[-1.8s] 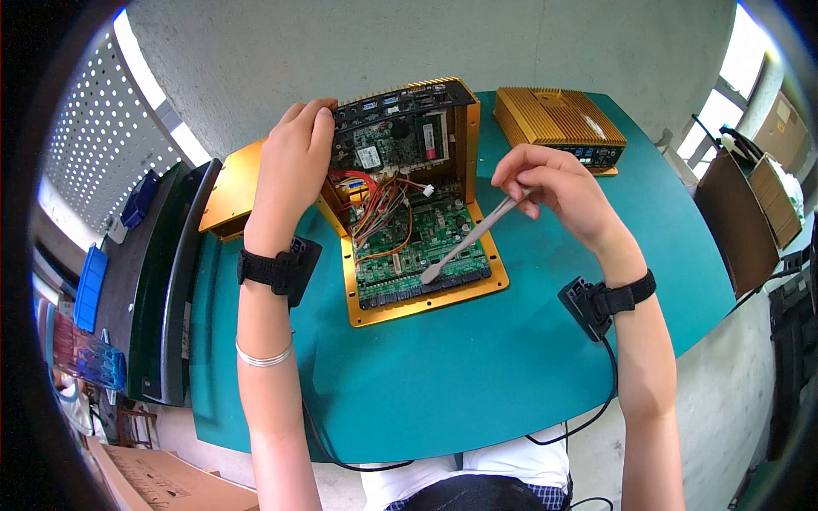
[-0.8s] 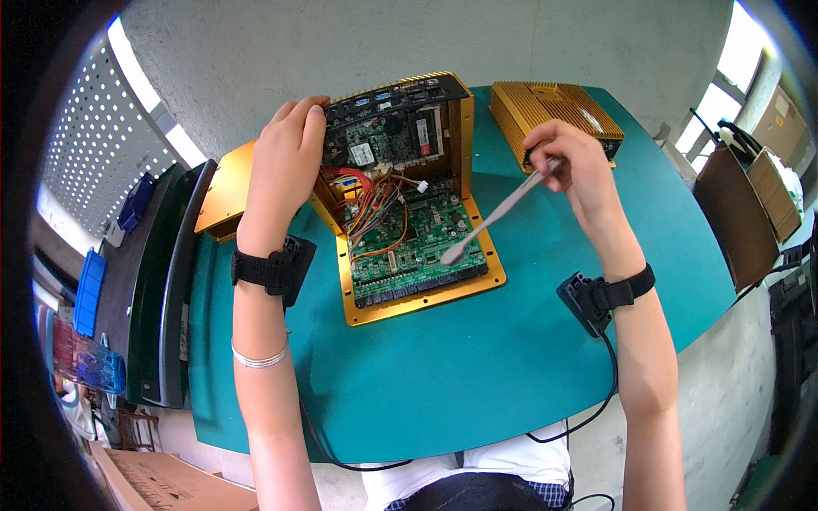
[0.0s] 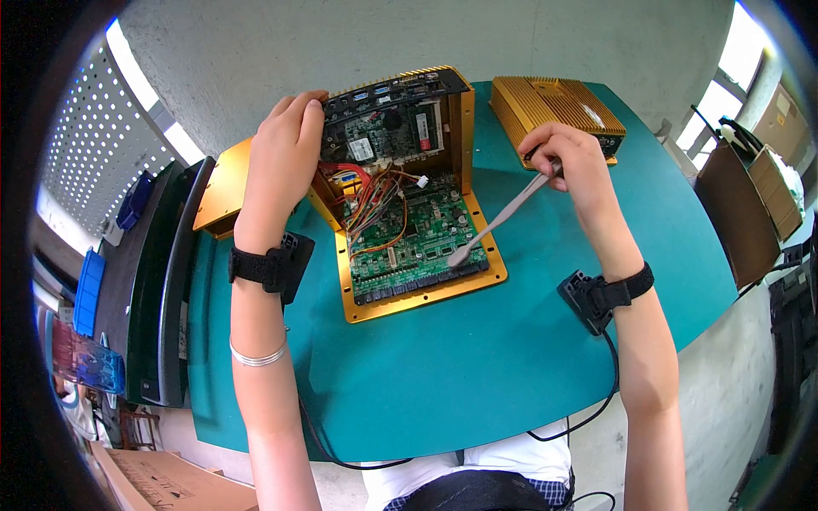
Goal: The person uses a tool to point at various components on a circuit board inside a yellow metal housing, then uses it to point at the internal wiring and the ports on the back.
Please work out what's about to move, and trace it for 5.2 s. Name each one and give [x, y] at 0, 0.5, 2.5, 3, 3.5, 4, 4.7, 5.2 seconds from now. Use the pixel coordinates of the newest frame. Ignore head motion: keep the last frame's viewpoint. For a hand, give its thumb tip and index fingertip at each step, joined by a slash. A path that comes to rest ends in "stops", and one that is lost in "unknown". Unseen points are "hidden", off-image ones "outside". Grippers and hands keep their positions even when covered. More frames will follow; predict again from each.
gray long-handled brush: [505, 215] [522, 211] [504, 173] [516, 177] [524, 190] [516, 193] [517, 204] [512, 205]
right hand: [546, 143]/[521, 150] [564, 130]/[542, 144] [559, 133]/[534, 135] [564, 130]/[543, 133] [569, 131]/[548, 130] [564, 131]/[542, 135] [557, 133]/[539, 134] [541, 140]/[530, 142]

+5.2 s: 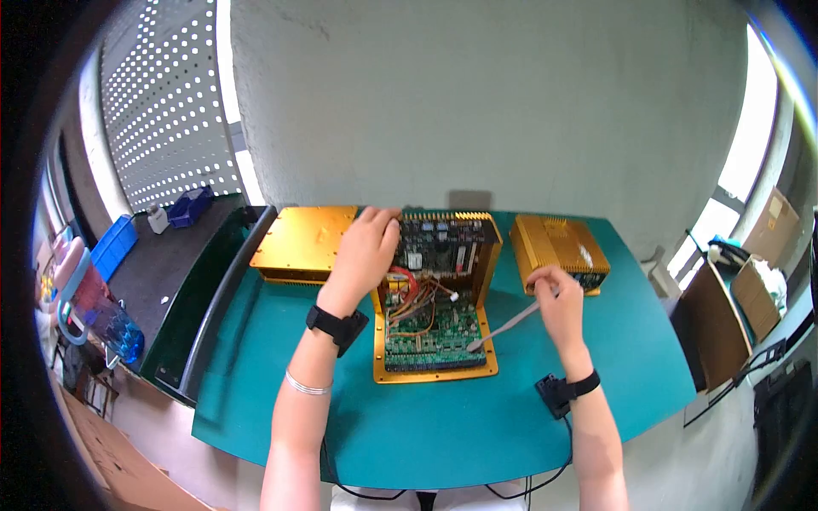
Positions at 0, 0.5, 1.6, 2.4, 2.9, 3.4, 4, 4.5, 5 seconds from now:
gray long-handled brush: [511, 322] [495, 322] [495, 314] [439, 262] [460, 273] [494, 265] [504, 269] [485, 281] [468, 297]
left hand: [391, 222]/[394, 213] [399, 225]/[392, 208] [399, 231]/[365, 215] [395, 224]/[369, 210] [394, 225]/[371, 211] [392, 228]/[375, 214] [371, 243]/[366, 228] [350, 268]/[372, 256] [346, 270]/[362, 250]
right hand: [540, 279]/[532, 280] [508, 273]/[506, 267] [492, 240]/[505, 267] [465, 256]/[453, 244] [484, 274]/[479, 271] [532, 278]/[528, 280] [538, 284]/[532, 283] [529, 291]/[524, 282] [511, 302]/[498, 291]

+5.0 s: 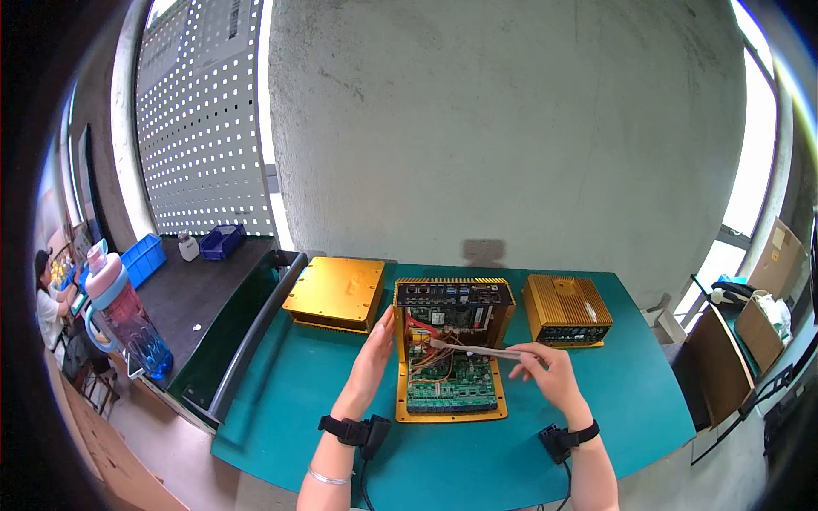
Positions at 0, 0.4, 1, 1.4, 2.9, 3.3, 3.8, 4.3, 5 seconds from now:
gray long-handled brush: [483, 350] [477, 346] [483, 340] [477, 347] [536, 323] [526, 324] [522, 322] [520, 323] [512, 329]
left hand: [381, 324]/[392, 306] [385, 328]/[388, 300] [406, 343]/[389, 301] [391, 353]/[388, 300] [404, 363]/[388, 302] stops
right hand: [521, 354]/[510, 346] [515, 352]/[503, 346] [521, 349]/[509, 343] [519, 351]/[508, 345] [567, 330]/[560, 326] [555, 332]/[548, 330] [552, 332]/[543, 333] [552, 332]/[545, 337] [544, 339]/[541, 342]

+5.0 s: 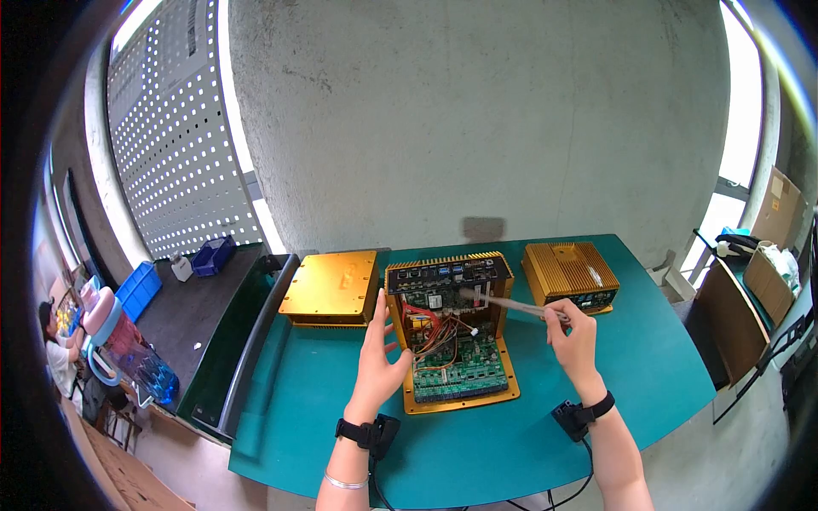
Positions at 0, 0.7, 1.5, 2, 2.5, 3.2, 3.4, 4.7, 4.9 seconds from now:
gray long-handled brush: [513, 304] [507, 310] [511, 298] [504, 316] [504, 315] [505, 314] [500, 321] [502, 312] [502, 306]
right hand: [548, 310]/[546, 314] [540, 316]/[535, 313] [549, 305]/[540, 298] [538, 318]/[529, 314] [540, 316]/[532, 314] [539, 315]/[532, 311] [532, 323]/[526, 320] [538, 315]/[532, 311] [538, 312]/[530, 308]

